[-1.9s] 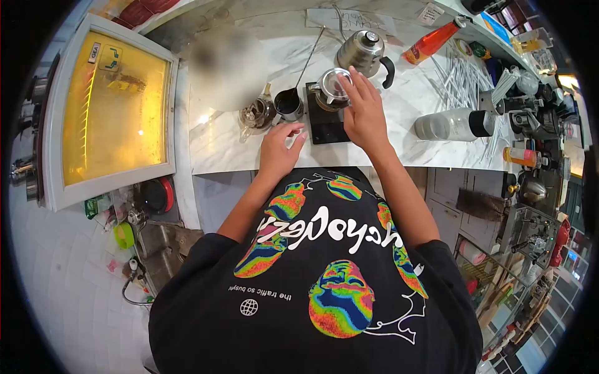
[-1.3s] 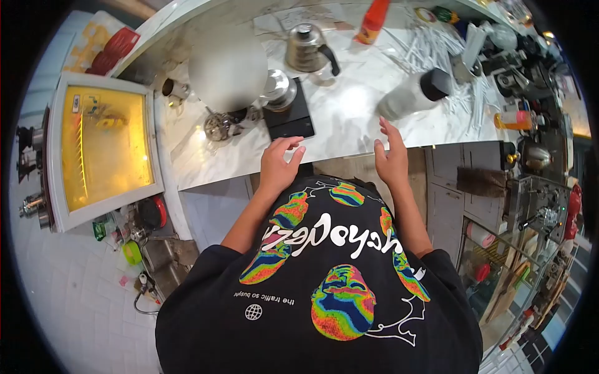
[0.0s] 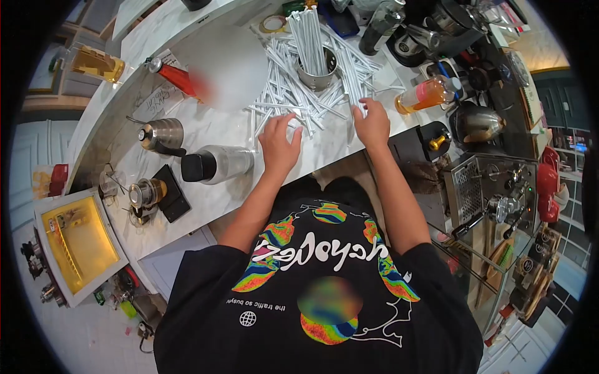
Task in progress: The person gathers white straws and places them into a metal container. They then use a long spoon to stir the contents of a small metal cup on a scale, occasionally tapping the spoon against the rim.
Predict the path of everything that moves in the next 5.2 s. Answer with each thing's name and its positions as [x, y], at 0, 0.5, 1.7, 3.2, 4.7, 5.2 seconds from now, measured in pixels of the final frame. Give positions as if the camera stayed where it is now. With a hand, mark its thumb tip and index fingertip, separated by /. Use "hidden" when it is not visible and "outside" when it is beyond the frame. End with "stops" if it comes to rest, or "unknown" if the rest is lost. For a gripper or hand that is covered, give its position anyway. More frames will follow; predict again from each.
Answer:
left hand: [300, 131]/[293, 115] [293, 117]/[297, 108] [302, 38]/[296, 35] [306, 114]/[300, 116] [299, 44]/[289, 42] [302, 52]/[292, 54]
right hand: [354, 108]/[361, 101] [348, 88]/[348, 82] [330, 25]/[315, 5] [353, 98]/[348, 94] [326, 47]/[327, 39] [317, 43]/[318, 36]

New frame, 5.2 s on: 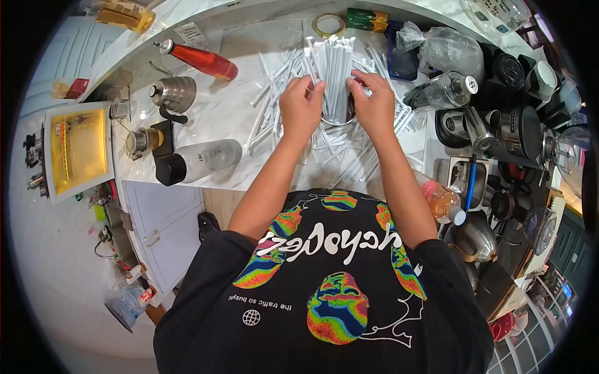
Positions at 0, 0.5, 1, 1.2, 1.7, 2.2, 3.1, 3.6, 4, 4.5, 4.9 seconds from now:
white wrapped straw: hidden hidden hidden hidden [297, 139] [260, 142] [317, 71] hidden hidden hidden hidden
white wrapped straw: hidden hidden hidden hidden hidden [336, 132] [362, 69] hidden hidden hidden hidden
white wrapped straw: hidden hidden hidden hidden hidden hidden hidden hidden hidden [297, 151] [276, 146]
white wrapped straw: hidden hidden hidden hidden hidden hidden hidden hidden hidden [290, 104] [299, 113]
left hand: [325, 85]/[314, 82] [327, 88]/[318, 85] [305, 111]/[297, 102] [305, 150]/[298, 145] [298, 159]/[292, 158] [243, 152]/[239, 155] [321, 79]/[312, 76] [323, 97]/[310, 83] [296, 165]/[289, 163] [297, 169]/[291, 169] [268, 167]/[263, 167]
right hand: [347, 83]/[354, 73] [342, 80]/[351, 69] [364, 106]/[376, 90] [355, 141]/[361, 129] [333, 151]/[332, 140] [358, 148]/[361, 135] [364, 82]/[365, 52] [356, 91]/[367, 64] [340, 152]/[343, 142] [310, 137]/[315, 129] [313, 141]/[316, 136]

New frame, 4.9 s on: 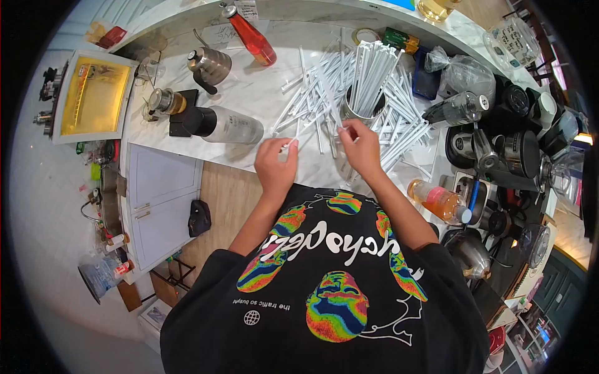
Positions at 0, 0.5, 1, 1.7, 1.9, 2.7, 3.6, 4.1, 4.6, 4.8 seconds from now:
white wrapped straw: [307, 126] [315, 97] [353, 69] hidden hidden hidden hidden hidden hidden hidden
white wrapped straw: [332, 103] [423, 66] [392, 95] hidden hidden hidden hidden hidden hidden hidden
white wrapped straw: hidden hidden hidden hidden hidden [313, 97] [270, 102] [317, 70] [358, 53] [364, 69]
white wrapped straw: hidden hidden hidden hidden hidden hidden [340, 123] [391, 96] [389, 80] [387, 81]
left hand: [295, 145]/[290, 143] [292, 99]/[279, 96] [353, 71]/[348, 68] [353, 88]/[349, 78] [325, 118]/[320, 112] [307, 114]/[300, 114] [263, 105]/[255, 100] [325, 71]/[312, 59] [362, 49]/[350, 39] [368, 62]/[359, 54]
right hand: [340, 130]/[343, 127] [390, 93]/[395, 92] [389, 104]/[395, 99] [374, 96]/[385, 87] [382, 110]/[397, 102] [343, 140]/[343, 127] [363, 137]/[362, 125] [401, 88]/[406, 74] [387, 84]/[392, 70] [388, 85]/[392, 71]

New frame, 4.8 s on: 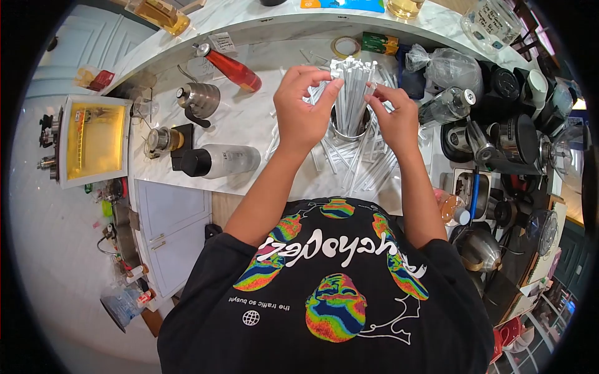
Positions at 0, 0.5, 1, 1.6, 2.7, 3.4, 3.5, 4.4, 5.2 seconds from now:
white wrapped straw: hidden hidden hidden hidden [294, 136] [285, 124] [297, 119] hidden hidden
white wrapped straw: hidden hidden hidden hidden [326, 151] [371, 117] [367, 110] hidden hidden
left hand: [340, 84]/[330, 78] [336, 95]/[321, 73] [342, 102]/[334, 88] [318, 123]/[313, 109] [293, 153]/[297, 144] [284, 125]/[271, 122] [300, 117]/[289, 115] [338, 106]/[325, 96] [295, 149]/[285, 144]
right hand: [367, 99]/[369, 83] [361, 105]/[366, 86] [359, 105]/[368, 91] [375, 118]/[385, 103] [334, 170]/[327, 163] [380, 103]/[379, 91] [368, 104]/[368, 93] [361, 103]/[373, 89] [356, 155]/[359, 145]

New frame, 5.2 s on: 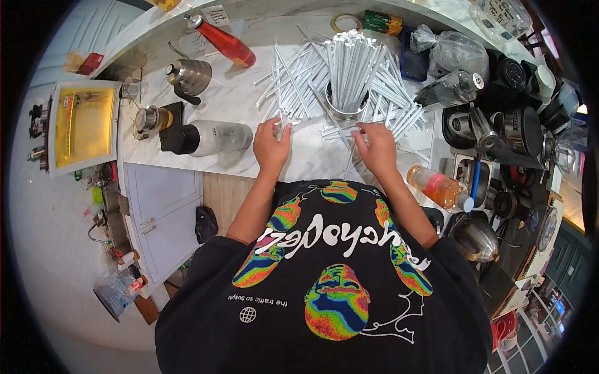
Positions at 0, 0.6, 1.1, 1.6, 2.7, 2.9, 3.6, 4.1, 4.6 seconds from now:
white wrapped straw: [279, 98] [279, 97] [289, 94] [205, 51] hidden hidden hidden hidden hidden
white wrapped straw: [326, 108] [323, 118] [348, 94] [417, 88] hidden hidden hidden hidden hidden
left hand: [290, 126]/[279, 121] [286, 132]/[280, 134] [294, 125]/[293, 128] [252, 85]/[251, 82] [342, 78]/[333, 70] [342, 76]/[336, 68] [319, 116]/[303, 92] [285, 174]/[276, 156] [214, 203]/[208, 190]
right hand: [355, 134]/[358, 124] [340, 135]/[345, 131] [342, 132]/[347, 129] [381, 101]/[384, 103] [357, 76]/[369, 61] [359, 78]/[365, 68] [365, 101]/[380, 81] [310, 155]/[312, 135] [228, 189]/[224, 173]

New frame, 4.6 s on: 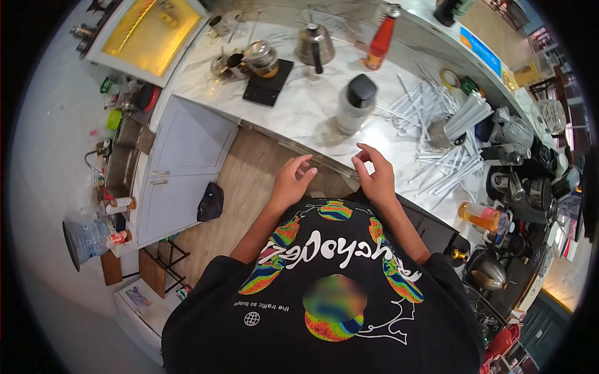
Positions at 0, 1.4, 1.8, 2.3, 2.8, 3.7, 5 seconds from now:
round metal filter lid: [256, 53] [256, 51] [255, 48] [308, 94] [302, 99] hidden [236, 52]
long metal bar spoon: hidden [253, 33] [253, 33] [253, 33] [253, 33] [242, 36] [251, 54]
left hand: [315, 172]/[310, 156] [228, 120]/[227, 111] [221, 96]/[224, 88] [221, 74]/[224, 69] [222, 75]/[225, 70] [216, 70]/[220, 67] [235, 54]/[241, 46]
right hand: [355, 160]/[359, 144] [254, 63]/[255, 42] [248, 61]/[255, 41] [296, 92]/[315, 87] [295, 98]/[314, 91] [235, 27]/[241, 35] [246, 58]/[244, 55]

